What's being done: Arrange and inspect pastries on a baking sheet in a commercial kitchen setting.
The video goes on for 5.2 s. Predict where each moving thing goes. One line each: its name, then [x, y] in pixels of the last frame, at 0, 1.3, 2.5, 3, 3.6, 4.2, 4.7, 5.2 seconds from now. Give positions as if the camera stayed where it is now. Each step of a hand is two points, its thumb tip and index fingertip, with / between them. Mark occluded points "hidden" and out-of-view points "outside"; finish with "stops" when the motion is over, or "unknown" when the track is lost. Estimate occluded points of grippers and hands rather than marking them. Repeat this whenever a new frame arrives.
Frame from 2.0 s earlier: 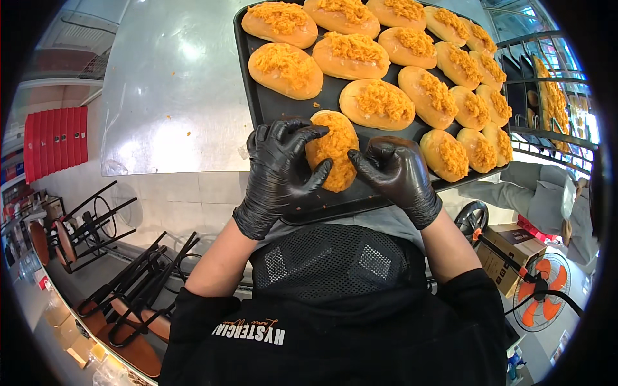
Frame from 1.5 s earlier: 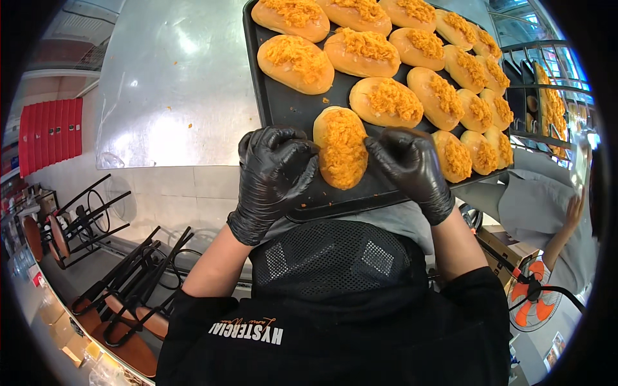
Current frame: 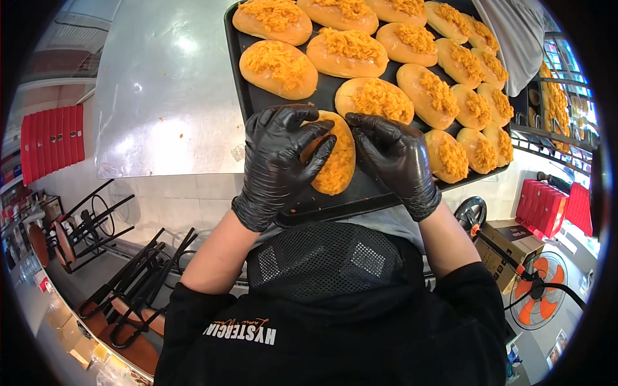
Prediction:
left hand: [322, 141]/[324, 123] [294, 155]/[286, 132] [317, 169]/[324, 146] [319, 175]/[331, 153] [321, 182]/[331, 154] [327, 181]/[339, 152] [322, 173]/[332, 154] [318, 168]/[323, 149]
right hand: [358, 141]/[355, 124] [368, 152]/[367, 136] [351, 163]/[360, 157] [362, 159]/[376, 162] [348, 183]/[360, 181] [354, 182]/[366, 183] [351, 185]/[364, 185] [358, 171]/[370, 175]

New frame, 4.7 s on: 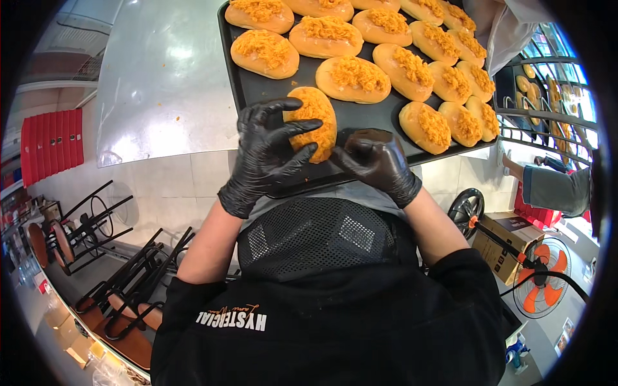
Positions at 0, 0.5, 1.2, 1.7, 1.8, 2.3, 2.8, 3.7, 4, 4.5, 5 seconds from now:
left hand: [305, 146]/[312, 125] [301, 140]/[304, 121] [317, 138]/[319, 110] [302, 139]/[302, 125] [303, 139]/[305, 125] [278, 131]/[270, 133] [278, 127]/[273, 125] [290, 111]/[288, 99] [290, 108]/[290, 97] [295, 118]/[296, 101] [283, 125]/[274, 112]
right hand: [334, 156]/[347, 157] [340, 143]/[353, 148] [346, 141]/[352, 139] [340, 142]/[339, 131] [340, 142]/[338, 130] [345, 134]/[347, 127] [351, 128]/[350, 119] [331, 105]/[324, 94] [331, 105]/[324, 93] [347, 112]/[341, 98] [344, 135]/[339, 122]

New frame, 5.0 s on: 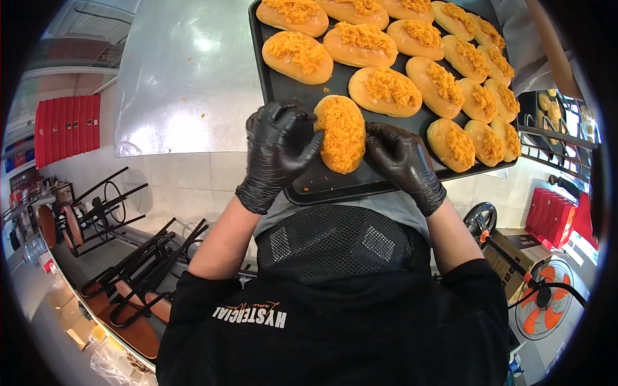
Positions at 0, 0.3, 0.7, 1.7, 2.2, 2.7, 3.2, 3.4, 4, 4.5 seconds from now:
oval bun with orange floss topping: [340, 134] [334, 132] [331, 133] [331, 132] [332, 132] [330, 133] [328, 130] [332, 134] [331, 133] [307, 129]
left hand: [313, 131]/[305, 117] [302, 140]/[294, 133] [313, 159]/[306, 151] [316, 155]/[305, 152] [321, 150]/[307, 151] [303, 145]/[295, 152] [301, 151]/[296, 156] [303, 150]/[299, 152] [313, 165]/[312, 160] [315, 170]/[309, 130]
right hand: [373, 146]/[368, 132] [369, 145]/[364, 128] [369, 148]/[363, 127] [368, 149]/[360, 125] [368, 148]/[361, 127] [353, 144]/[352, 112] [316, 140]/[309, 101] [316, 135]/[308, 99] [372, 145]/[370, 124] [420, 154]/[423, 140]

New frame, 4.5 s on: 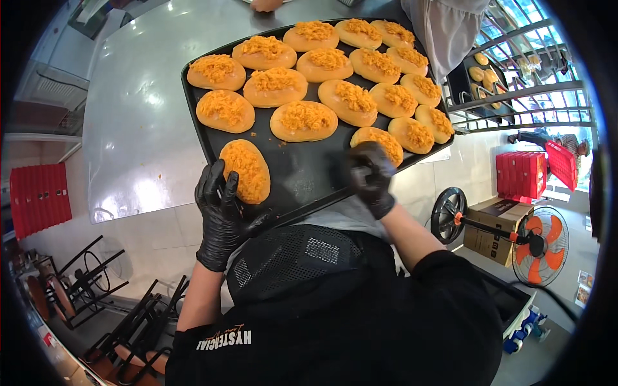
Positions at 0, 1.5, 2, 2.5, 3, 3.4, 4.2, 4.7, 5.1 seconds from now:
oval bun with orange floss topping: [245, 172] [241, 166] [236, 161] stops
oval bun with orange floss topping: [378, 147] [303, 170] [290, 172] [289, 174] [296, 178] stops
left hand: [261, 205]/[243, 172] [258, 195]/[216, 156] [262, 207]/[240, 178] [275, 204]/[273, 197] [276, 185]/[273, 178] [289, 170]/[287, 161] [283, 166]/[288, 152] [287, 169]/[288, 156] [275, 171]/[275, 159]
right hand: [348, 166]/[346, 153] [316, 192]/[325, 136] [318, 205]/[319, 148] [326, 191]/[316, 178] [332, 182]/[331, 172] [312, 171]/[311, 160] [314, 165]/[309, 149] [321, 166]/[317, 154] [318, 166]/[313, 155]

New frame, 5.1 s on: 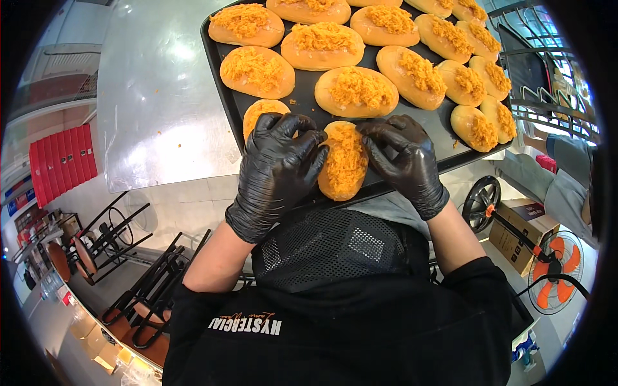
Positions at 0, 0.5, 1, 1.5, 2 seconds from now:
right hand: [368, 147]/[364, 134] [369, 154]/[364, 136] [362, 157]/[354, 137] [357, 163]/[351, 144] [374, 161]/[376, 146]

